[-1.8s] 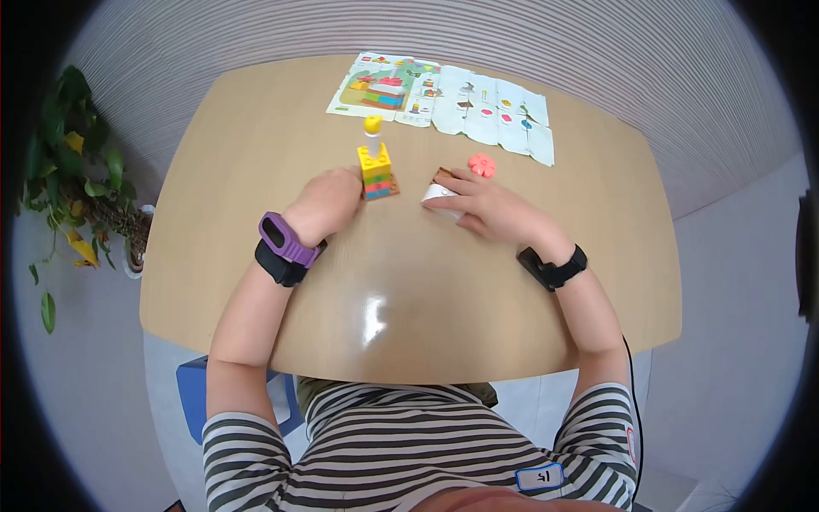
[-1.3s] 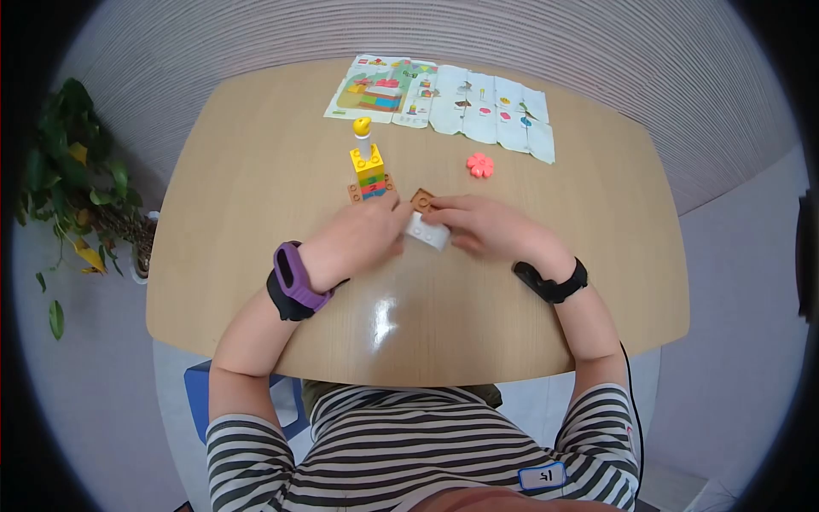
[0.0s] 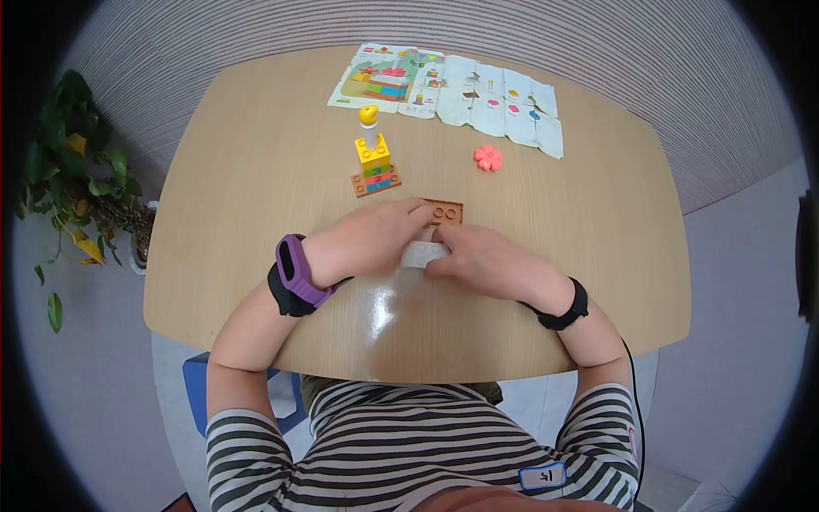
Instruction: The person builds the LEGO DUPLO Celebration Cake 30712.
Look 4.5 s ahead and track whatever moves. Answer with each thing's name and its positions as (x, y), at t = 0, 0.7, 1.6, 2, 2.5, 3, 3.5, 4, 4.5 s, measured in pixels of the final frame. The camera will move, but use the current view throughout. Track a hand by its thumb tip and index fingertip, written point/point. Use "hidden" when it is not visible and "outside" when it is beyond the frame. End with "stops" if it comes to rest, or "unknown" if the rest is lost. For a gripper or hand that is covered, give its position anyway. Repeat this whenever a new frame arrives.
brown flat plate: (444, 212) (419, 231) (417, 234) (419, 248) (421, 265) (421, 262) hidden hidden hidden
left hand: (406, 242)/(419, 227) (396, 224)/(401, 217) (396, 237)/(406, 226) (393, 243)/(406, 230) (397, 265)/(403, 240) (397, 262)/(398, 240) (393, 263)/(398, 243) (391, 262)/(399, 242) (398, 253)/(401, 236)
right hand: (449, 275)/(437, 273) (455, 279)/(449, 281) (451, 271)/(449, 267) (451, 262)/(445, 257) (447, 268)/(440, 263) (447, 262)/(439, 246) (444, 271)/(431, 250) (445, 272)/(430, 252) (451, 260)/(436, 240)

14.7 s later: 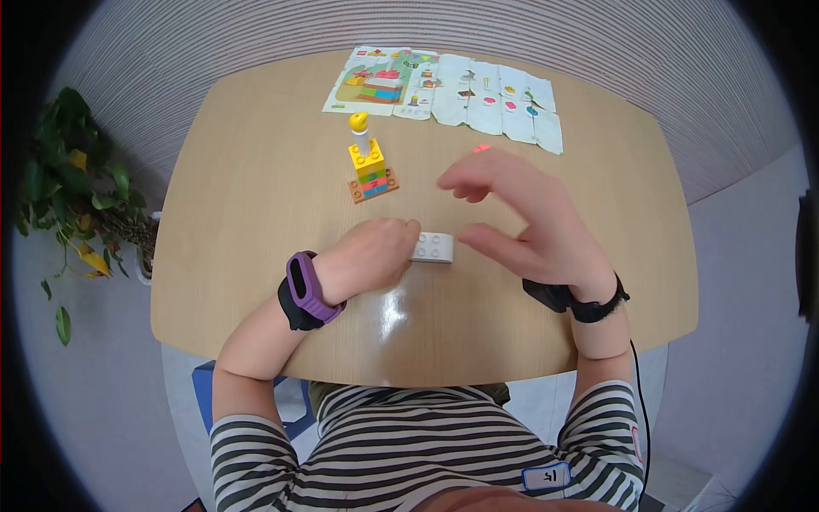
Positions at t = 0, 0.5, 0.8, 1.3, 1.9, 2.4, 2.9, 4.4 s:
pink flower piece: (481, 148) (481, 148) (481, 148) (480, 162) (472, 196) (452, 217) (432, 237) (426, 241)
right hand: (466, 238)/(445, 189) (443, 253)/(440, 236) (443, 252)/(438, 235) (490, 172)/(477, 152) (484, 202)/(478, 189) (462, 233)/(450, 206) (441, 256)/(430, 226) (436, 263)/(427, 230)

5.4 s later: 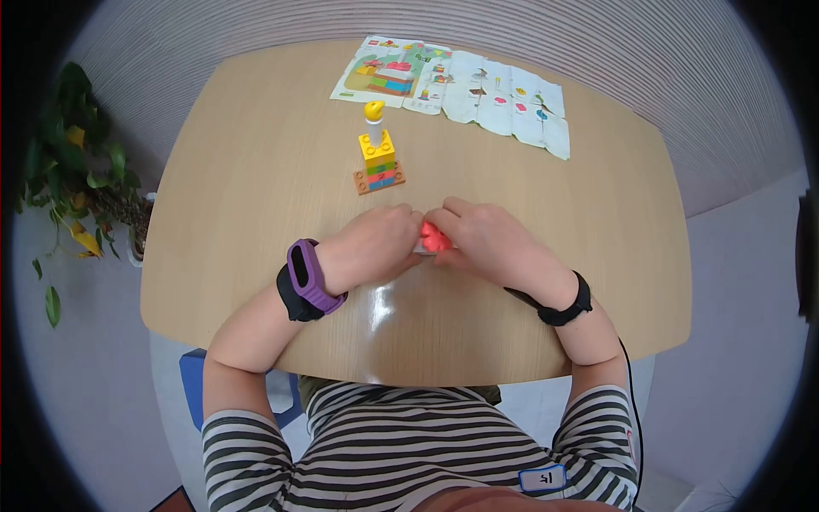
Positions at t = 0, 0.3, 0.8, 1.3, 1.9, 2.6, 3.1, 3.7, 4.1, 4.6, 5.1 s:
multicolored brick tower with candle: (379, 159) (379, 159) (379, 159) (379, 159) (379, 159) (381, 159) (405, 166) stops
white curved brick: (421, 247) (433, 243) (433, 249) (432, 248) (420, 245) (467, 189) (469, 176) (466, 175) (476, 180) stops
pink flower piece: (435, 238) (445, 229) (440, 236) (436, 238) (432, 246) (475, 186) (475, 173) (471, 171) (483, 170) stops
left hand: (415, 256)/(407, 233) (414, 261)/(408, 235) (417, 259)/(412, 235) (419, 257)/(413, 238) (414, 262)/(403, 239) (377, 194)/(359, 178) (391, 198)/(384, 180) (393, 203)/(392, 181) (378, 209)/(361, 177) (370, 210)/(349, 190) (372, 213)/(351, 187)
right hand: (441, 260)/(435, 225) (454, 252)/(439, 217) (448, 256)/(435, 223) (444, 249)/(445, 235) (444, 251)/(439, 233) (482, 203)/(483, 181) (479, 193)/(485, 170) (478, 192)/(475, 160) (530, 223)/(522, 162) (503, 410)/(496, 395) (487, 415)/(488, 399)

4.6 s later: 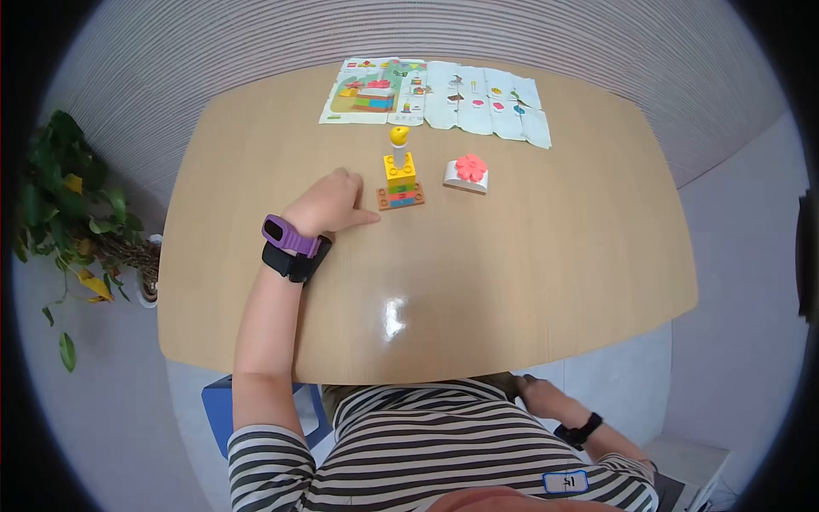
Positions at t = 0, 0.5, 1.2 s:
right hand: (526, 396)/(516, 383) (510, 403)/(509, 388) (505, 386)/(507, 376)

